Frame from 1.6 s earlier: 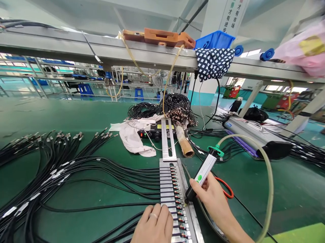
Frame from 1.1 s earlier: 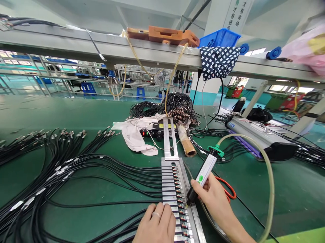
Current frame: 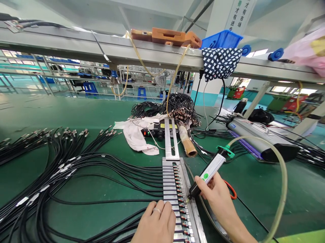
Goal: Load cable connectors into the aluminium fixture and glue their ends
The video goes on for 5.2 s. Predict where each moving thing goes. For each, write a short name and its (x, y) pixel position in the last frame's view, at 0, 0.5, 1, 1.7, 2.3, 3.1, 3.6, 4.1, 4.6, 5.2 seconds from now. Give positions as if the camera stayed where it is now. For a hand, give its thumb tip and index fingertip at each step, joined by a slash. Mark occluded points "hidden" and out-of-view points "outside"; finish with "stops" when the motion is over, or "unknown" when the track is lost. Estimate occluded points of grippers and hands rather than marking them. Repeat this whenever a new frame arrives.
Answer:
black glue syringe with white label and green cap: (209, 173) (204, 176) (203, 176) (203, 176) (204, 176) (203, 178) stops
right hand: (197, 174)/(202, 180) (192, 180)/(199, 182) (192, 180)/(199, 184) (191, 181)/(198, 184) (192, 180)/(198, 182) (191, 183)/(199, 186) (190, 185)/(197, 188) (191, 186)/(196, 187) (190, 186)/(196, 186) (191, 184)/(199, 187)

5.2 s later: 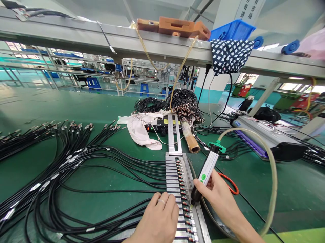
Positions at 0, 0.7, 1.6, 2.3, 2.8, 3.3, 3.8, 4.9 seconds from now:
black glue syringe with white label and green cap: (206, 173) (232, 187) (224, 188) (224, 189) (225, 189) (231, 192) (224, 191) (223, 192)
left hand: (174, 212)/(175, 205) (168, 211)/(173, 206) stops
right hand: (194, 178)/(201, 181) (212, 188)/(218, 190) (205, 189)/(213, 196) (206, 191)/(214, 197) (206, 190)/(215, 198) (212, 193)/(215, 195) (206, 194)/(213, 198) (205, 195)/(214, 200)

